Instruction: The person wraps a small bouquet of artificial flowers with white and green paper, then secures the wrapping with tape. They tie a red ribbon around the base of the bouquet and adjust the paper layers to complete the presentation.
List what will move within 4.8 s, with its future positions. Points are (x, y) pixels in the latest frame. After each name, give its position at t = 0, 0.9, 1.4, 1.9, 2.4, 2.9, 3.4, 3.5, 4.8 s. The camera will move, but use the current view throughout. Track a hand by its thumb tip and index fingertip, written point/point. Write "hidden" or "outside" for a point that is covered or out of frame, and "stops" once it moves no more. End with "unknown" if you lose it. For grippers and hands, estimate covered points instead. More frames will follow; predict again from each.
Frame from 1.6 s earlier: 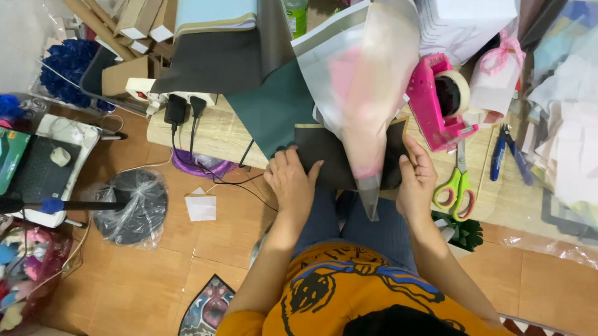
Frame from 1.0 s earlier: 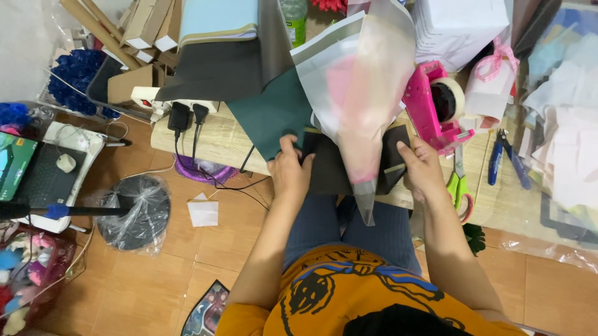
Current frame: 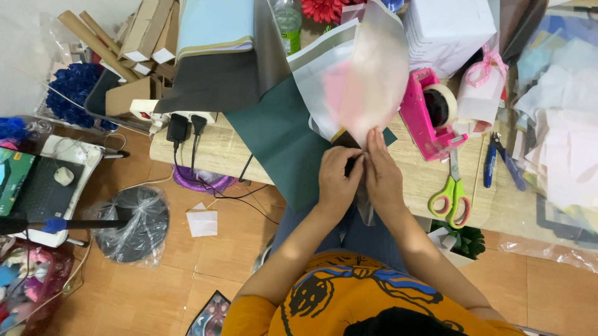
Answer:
wrapped artificial flower bouquet: (359, 91) (360, 92) (359, 91) (354, 93) (354, 92) (350, 94) (349, 94) (349, 92) (385, 81)
black paper with gold edge: (353, 163) (368, 159) (375, 160) (365, 163) (363, 167) (363, 169) (359, 175) (356, 175) (354, 175)
left hand: (362, 155)/(362, 151) (374, 157)/(382, 146) (387, 170)/(378, 156) (389, 200)/(377, 167) (377, 203)/(366, 171) (373, 196)/(362, 171) (360, 166)/(348, 170) (357, 155)/(344, 155) (347, 162)/(341, 161)
right hand: (368, 156)/(369, 132) (381, 148)/(388, 123) (397, 140)/(411, 120) (377, 144)/(393, 116) (369, 145)/(377, 109) (376, 149)/(390, 103) (358, 158)/(384, 110) (361, 162)/(379, 115) (365, 164)/(393, 137)

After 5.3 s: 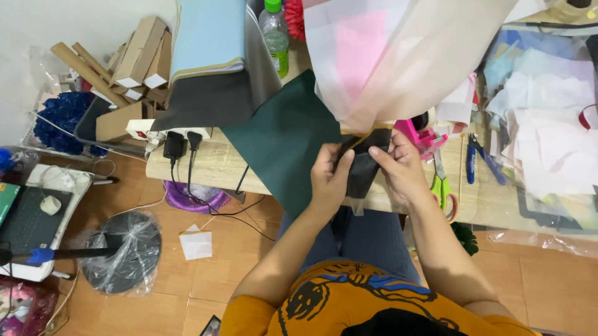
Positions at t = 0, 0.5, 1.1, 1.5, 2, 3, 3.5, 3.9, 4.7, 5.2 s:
wrapped artificial flower bouquet: (388, 61) (382, 52) (388, 53) (326, 60) (342, 62) (363, 77) (370, 105) (339, 101) (327, 109) (328, 109)
black paper with gold edge: (362, 164) (371, 154) (371, 164) (323, 178) (340, 196) (339, 179) (330, 182) (330, 182) (307, 181) (306, 183)
left hand: (350, 149)/(349, 152) (354, 141)/(349, 145) (360, 143)/(355, 144) (325, 133)/(352, 161) (340, 145)/(365, 164) (325, 170)/(313, 156) (335, 183)/(318, 167) (328, 172)/(305, 154) (305, 192)/(271, 159) (295, 181)/(276, 165)
right hand: (371, 148)/(377, 131) (396, 140)/(408, 107) (447, 129)/(455, 119) (423, 144)/(422, 129) (406, 130)/(394, 79) (377, 165)/(392, 138) (373, 134)/(375, 125) (352, 120)/(359, 118) (312, 191)/(339, 142) (330, 192)/(342, 148)

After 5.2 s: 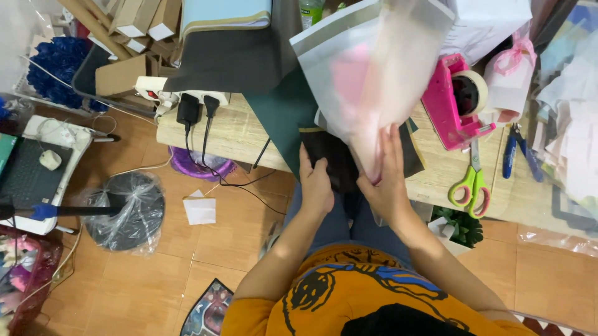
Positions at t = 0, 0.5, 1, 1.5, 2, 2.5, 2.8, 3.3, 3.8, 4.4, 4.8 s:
wrapped artificial flower bouquet: (372, 79) (359, 92) (359, 92) (365, 92) (381, 74) (379, 68) (379, 65) stops
black paper with gold edge: (336, 161) (332, 164) (389, 158) (396, 158) (380, 150) (378, 137) (375, 126) (385, 143) (377, 140) (370, 143) (369, 141)
left hand: (325, 158)/(304, 138) (331, 176)/(304, 152) (345, 168)/(326, 139) (366, 163)/(348, 128) (372, 144)/(373, 118) (375, 131)/(373, 109) (397, 140)/(390, 108) (390, 131)/(389, 116) (381, 128)/(382, 120) (375, 110)/(365, 107) (361, 117)/(355, 105)
right hand: (362, 173)/(384, 126) (380, 156)/(386, 133) (392, 135)/(401, 126) (403, 135)/(405, 127) (388, 138)/(390, 122) (394, 124)/(393, 112) (395, 120)/(394, 109) (398, 116)/(399, 104) (386, 118)/(385, 102) (381, 117)/(370, 109) (377, 109)/(378, 95)

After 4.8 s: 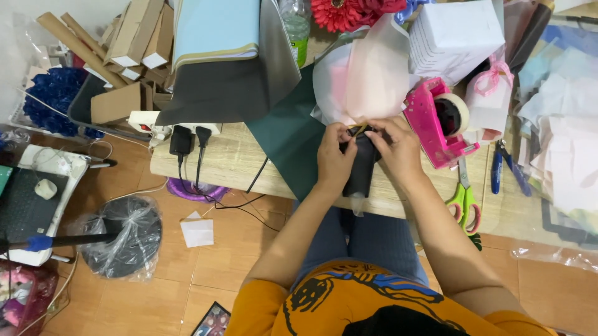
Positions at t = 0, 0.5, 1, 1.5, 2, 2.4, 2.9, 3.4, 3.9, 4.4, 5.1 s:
wrapped artificial flower bouquet: (364, 89) (362, 84) (367, 90) (430, 107) (449, 110) (382, 81) (417, 87) (435, 98) (396, 88) (373, 102) (385, 43)
black paper with gold edge: (361, 164) (361, 163) (364, 171) (375, 193) (427, 203) (378, 198) (400, 225) (402, 225) (383, 190) (376, 176) (368, 158)
left hand: (352, 141)/(344, 131) (348, 140)/(343, 131) (350, 148)/(340, 139) (362, 173)/(359, 177) (418, 233)/(399, 189) (390, 181)/(380, 169) (418, 208)/(411, 189) (415, 202)/(403, 193) (391, 179)/(387, 171) (392, 166)/(379, 142) (387, 143)/(371, 114)
right hand: (366, 133)/(367, 121) (371, 135)/(392, 131) (362, 150)/(367, 147) (372, 176)/(393, 152) (403, 195)/(420, 188) (410, 213)/(442, 182) (420, 158)/(444, 118) (423, 169)/(450, 126) (389, 173)/(394, 162) (383, 164)/(386, 150) (406, 151)/(402, 143)

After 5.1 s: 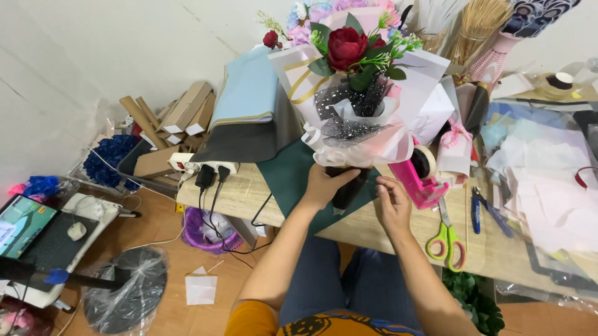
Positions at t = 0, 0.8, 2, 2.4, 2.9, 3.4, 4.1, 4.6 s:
wrapped artificial flower bouquet: (355, 105) (360, 108) (363, 111) (362, 111) (369, 118) (360, 117) (353, 122) (360, 123)
black paper with gold edge: (348, 187) (350, 188) (350, 191) (352, 194) (358, 198) (354, 198) (357, 202) (362, 202)
left hand: (361, 173)/(349, 153) (363, 171)/(352, 157) (363, 176)/(353, 156) (364, 179)/(354, 162) (368, 179)/(351, 164) (367, 182)/(351, 165) (367, 187)/(355, 167) (373, 187)/(359, 164)
right hand: (382, 185)/(378, 179) (380, 184)/(373, 185) (381, 184)/(372, 191) (379, 185)/(374, 192) (370, 190)/(376, 183) (402, 188)/(407, 180) (441, 174)/(442, 175) (440, 175)/(441, 180)

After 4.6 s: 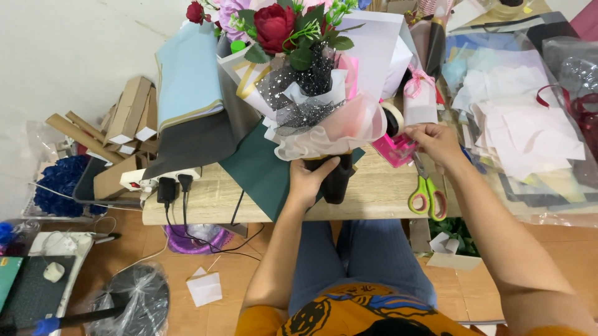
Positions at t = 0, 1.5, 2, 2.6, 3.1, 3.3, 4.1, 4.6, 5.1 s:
wrapped artificial flower bouquet: (313, 93) (326, 98) (340, 98) (359, 72) (413, 53) (410, 67) (316, 147) (335, 136) (335, 136)
black paper with gold edge: (335, 177) (336, 184) (338, 190) (333, 179) (315, 174) (295, 187) (240, 256) (388, 237) (518, 107)
left hand: (342, 160)/(323, 138) (345, 168)/(329, 149) (350, 173)/(332, 152) (341, 184)/(316, 161) (295, 179)/(284, 158) (249, 176)/(241, 162) (246, 265)/(232, 235) (373, 240)/(364, 199) (336, 199)/(334, 182)
right hand: (407, 130)/(409, 134) (408, 128)/(410, 131) (363, 180)/(372, 135) (358, 121)/(363, 98) (434, 57)/(458, 23) (430, 73)/(445, 41) (343, 153)/(367, 123) (427, 244)/(443, 237) (552, 85)/(547, 85)

